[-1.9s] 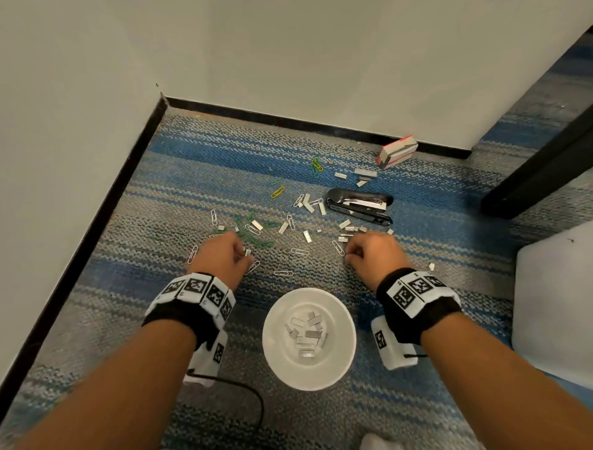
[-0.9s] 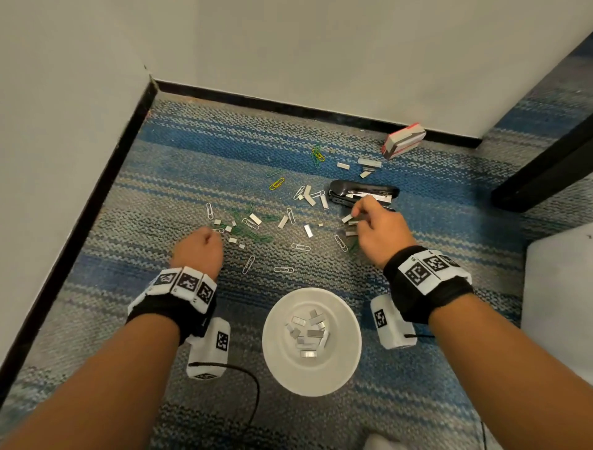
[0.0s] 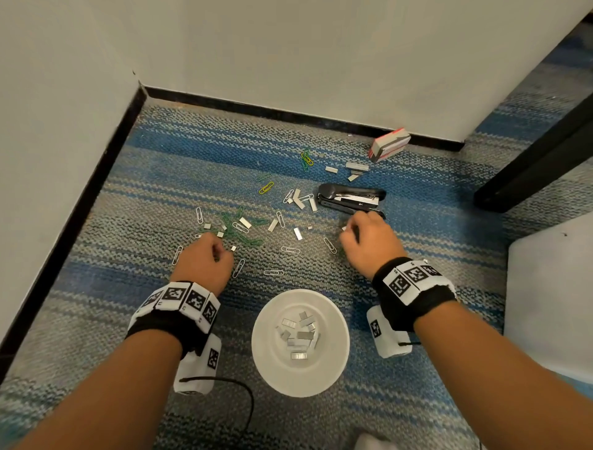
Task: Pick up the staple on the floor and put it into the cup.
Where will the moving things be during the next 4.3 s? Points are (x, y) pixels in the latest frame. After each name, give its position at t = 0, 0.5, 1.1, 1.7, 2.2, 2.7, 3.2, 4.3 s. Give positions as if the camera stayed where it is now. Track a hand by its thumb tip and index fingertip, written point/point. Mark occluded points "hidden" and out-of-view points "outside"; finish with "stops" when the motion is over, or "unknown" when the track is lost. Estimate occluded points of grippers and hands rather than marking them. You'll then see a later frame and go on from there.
left hand: (224, 249)/(221, 251) (222, 237)/(225, 245) (317, 340)/(325, 338) (308, 354)/(292, 366) (280, 239)/(284, 234) (294, 239)/(292, 236) (314, 220)/(292, 232) (292, 230)/(287, 228)
right hand: (345, 229)/(348, 231) (344, 226)/(345, 220) (336, 259)/(324, 262) (312, 327)/(285, 320) (343, 260)/(338, 260) (320, 232)/(328, 234) (365, 218)/(362, 221) (346, 259)/(339, 262)

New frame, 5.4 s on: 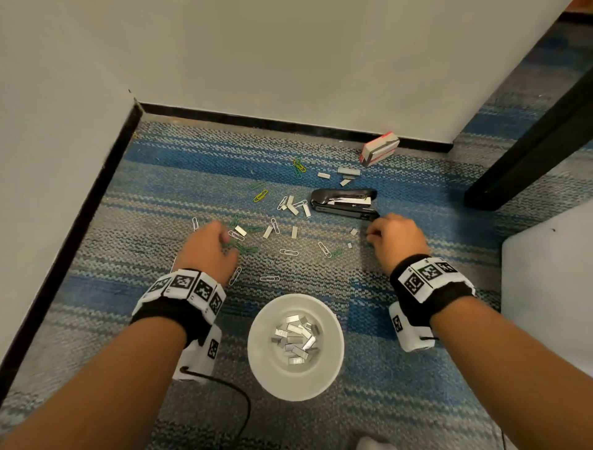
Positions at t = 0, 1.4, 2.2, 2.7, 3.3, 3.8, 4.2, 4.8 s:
left hand: (235, 248)/(228, 241) (245, 231)/(241, 227) (248, 268)/(242, 262) (221, 250)/(219, 258) (203, 261)/(188, 258) (198, 249)/(187, 256) (296, 344)/(295, 348) (252, 288)/(246, 293)
right hand: (373, 234)/(369, 231) (359, 236)/(358, 232) (295, 232)/(301, 230) (291, 214)/(287, 222) (270, 221)/(267, 222) (281, 215)/(272, 221) (299, 315)/(286, 314) (318, 266)/(305, 266)

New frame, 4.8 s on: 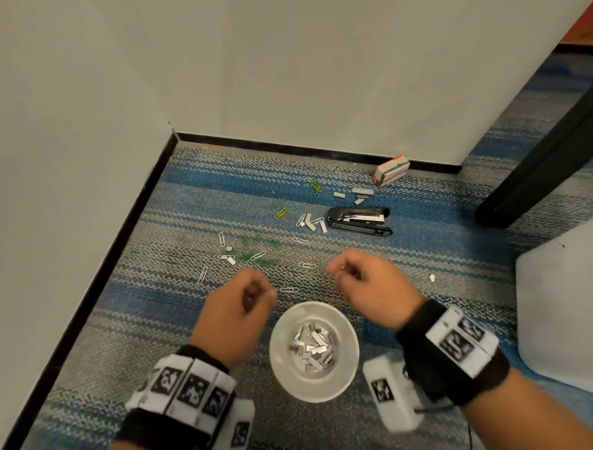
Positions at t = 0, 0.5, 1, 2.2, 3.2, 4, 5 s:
left hand: (275, 294)/(271, 297) (235, 289)/(228, 283) (217, 267)/(218, 266) (228, 276)/(218, 274) (231, 261)/(221, 263) (226, 260)/(224, 269) (226, 239)/(221, 244)
right hand: (336, 276)/(324, 275) (325, 223)/(320, 224) (307, 230)/(305, 221) (309, 235)/(299, 242) (310, 230)/(312, 223) (298, 227)/(302, 227) (311, 242)/(309, 243)

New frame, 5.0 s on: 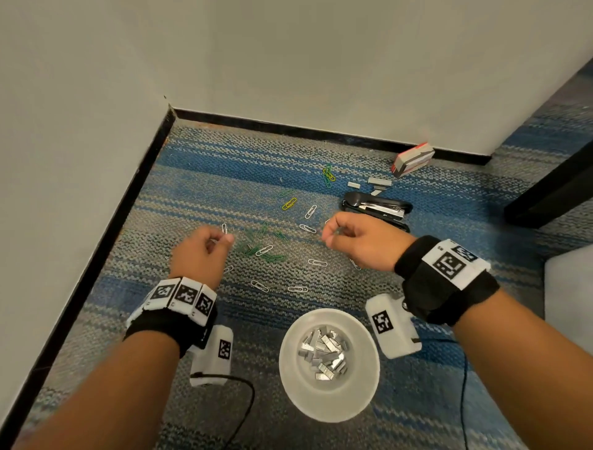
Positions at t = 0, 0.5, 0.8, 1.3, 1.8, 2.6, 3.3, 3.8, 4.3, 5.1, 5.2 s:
black stapler: (377, 208) (377, 208) (377, 208) (377, 208) (377, 208) (365, 205) (380, 236) stops
red and white staple box: (412, 159) (412, 159) (412, 159) (412, 159) (412, 159) (412, 159) (412, 159) (412, 159) (415, 157) (432, 156) (432, 156)
long silver staple strip: (380, 182) (380, 182) (380, 182) (380, 182) (380, 182) (380, 182) (380, 182) (380, 182) (378, 182) (389, 183) (393, 183)
left hand: (230, 232)/(224, 237) (271, 296)/(261, 317) (336, 333)/(336, 349) (274, 291)/(274, 283) (249, 257)/(246, 237) (261, 244)/(254, 242) (319, 223)/(310, 224) (342, 196)/(333, 195) (359, 186)/(357, 185) (375, 194)/(373, 188) (369, 188)/(371, 189)
right hand: (324, 239)/(322, 240) (321, 306)/(312, 310) (336, 326)/(327, 317) (380, 295)/(375, 295) (360, 285)/(356, 285) (369, 203)/(369, 182) (371, 219)/(363, 209) (361, 225)/(355, 219) (388, 183)/(382, 177) (375, 192)/(377, 186) (379, 191)/(382, 187)

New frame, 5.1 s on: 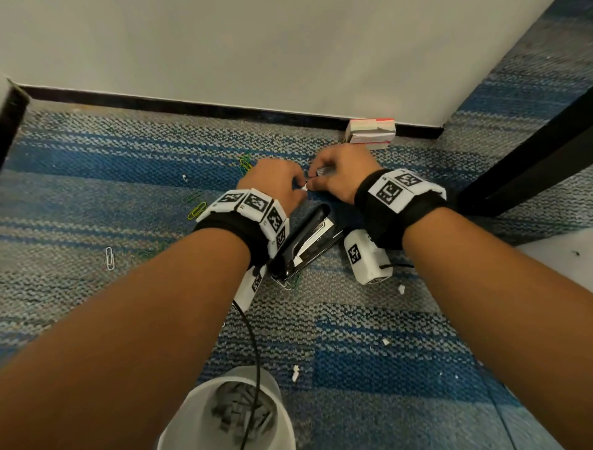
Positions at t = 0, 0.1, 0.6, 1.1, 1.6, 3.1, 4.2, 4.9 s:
long silver staple strip: (323, 172) (327, 171) (416, 219) hidden hidden hidden hidden hidden
short silver staple strip: (305, 186) (305, 186) (311, 187) (292, 215) hidden hidden hidden hidden
left hand: (306, 188)/(304, 179) (297, 181)/(302, 181) (312, 186)/(305, 189) (309, 194)/(300, 217) (193, 348)/(196, 373) (150, 417)/(194, 415) unknown
right hand: (307, 184)/(309, 175) (311, 182)/(315, 177) (404, 216)/(406, 211) (425, 299)/(427, 304) (373, 335)/(391, 354) outside/(225, 393) unknown

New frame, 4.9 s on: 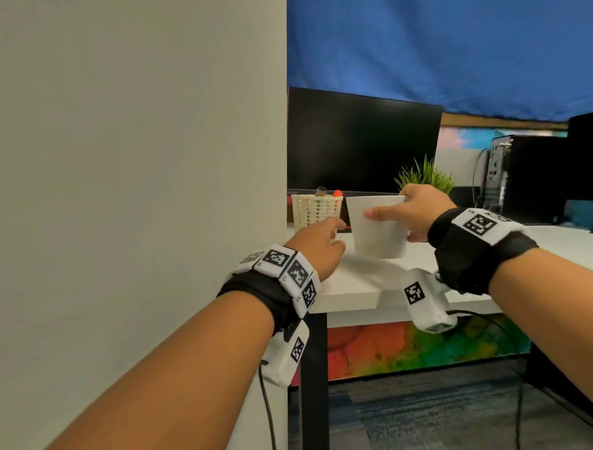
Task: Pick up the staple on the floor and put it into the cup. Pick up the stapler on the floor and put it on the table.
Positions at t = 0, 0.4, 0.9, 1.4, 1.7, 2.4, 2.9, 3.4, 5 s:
white paper cup: (378, 225) (364, 224) stops
black stapler: hidden hidden hidden hidden hidden outside outside outside (416, 245)
left hand: (341, 238)/(345, 220) (339, 272)/(337, 277) (339, 269)/(336, 274) (322, 273)/(330, 270) (185, 394)/(200, 387) outside outside outside (372, 274)/(358, 271)
right hand: (362, 213)/(390, 206) (343, 213)/(371, 214) (340, 223)/(365, 220) (309, 193)/(330, 184) (158, 351)/(167, 332) outside outside outside (413, 234)/(421, 239)

